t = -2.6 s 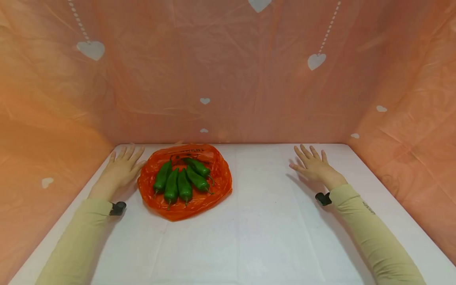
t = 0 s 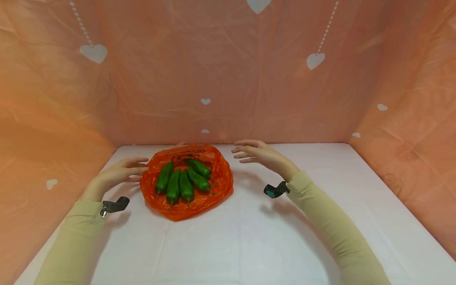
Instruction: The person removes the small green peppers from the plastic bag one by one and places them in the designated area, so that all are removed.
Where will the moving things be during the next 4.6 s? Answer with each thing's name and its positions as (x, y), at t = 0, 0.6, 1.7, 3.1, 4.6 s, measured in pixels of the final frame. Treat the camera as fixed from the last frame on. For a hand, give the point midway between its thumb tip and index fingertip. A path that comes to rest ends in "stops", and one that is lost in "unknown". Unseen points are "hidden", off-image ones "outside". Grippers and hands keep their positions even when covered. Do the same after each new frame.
right hand: (234, 147) (215, 153) (205, 160) (196, 165) (200, 165)

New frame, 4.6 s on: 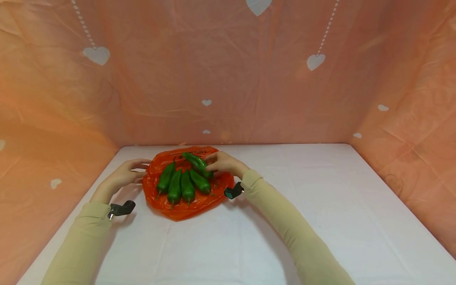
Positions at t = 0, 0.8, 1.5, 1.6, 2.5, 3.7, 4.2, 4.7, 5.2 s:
small green pepper: (199, 165) (202, 148) (226, 144) (229, 144) (248, 151) (251, 170) (250, 170) stops
right hand: (201, 165) (205, 152) (226, 149) (229, 149) (248, 158) (252, 173) (251, 174) (251, 175) (250, 178)

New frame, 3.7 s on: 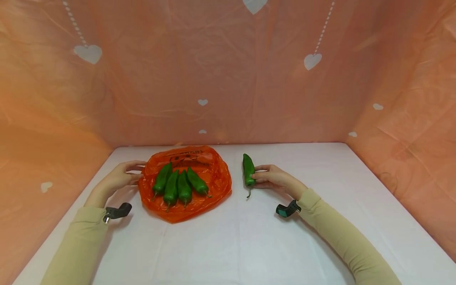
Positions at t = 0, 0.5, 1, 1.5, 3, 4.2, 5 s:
right hand: (250, 174) (249, 174) (248, 176) (247, 178) (254, 173) (230, 153) (208, 168)

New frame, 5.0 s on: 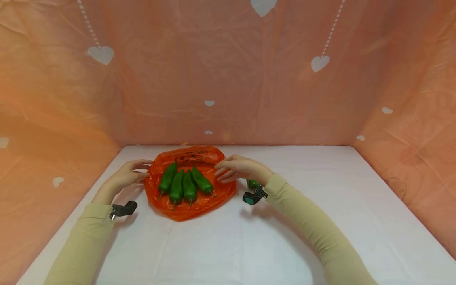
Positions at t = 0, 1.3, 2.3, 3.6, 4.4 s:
small green pepper: (202, 181) (202, 181) (201, 182) (201, 182) (202, 170)
right hand: (213, 168) (202, 180) (199, 182) (198, 179) (200, 167)

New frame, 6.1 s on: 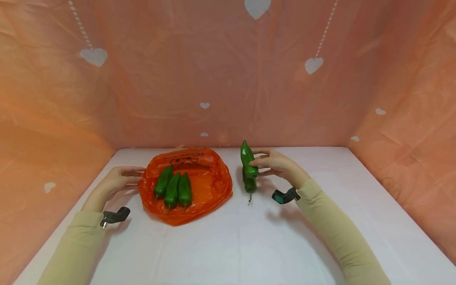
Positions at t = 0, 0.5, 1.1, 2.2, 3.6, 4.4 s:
small green pepper: (249, 160) (261, 165) (268, 171) (266, 177) (262, 176) (262, 175)
right hand: (246, 159) (261, 164) (267, 171) stops

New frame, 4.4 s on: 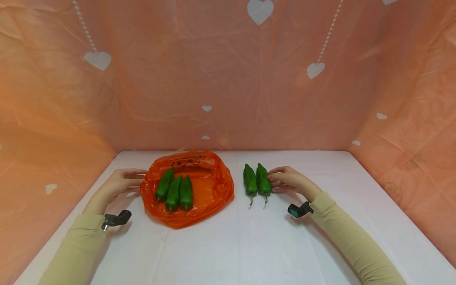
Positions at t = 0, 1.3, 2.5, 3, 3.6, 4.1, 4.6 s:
right hand: (266, 177) (250, 153) (210, 167) (199, 177) (193, 180) (188, 181) (186, 184)

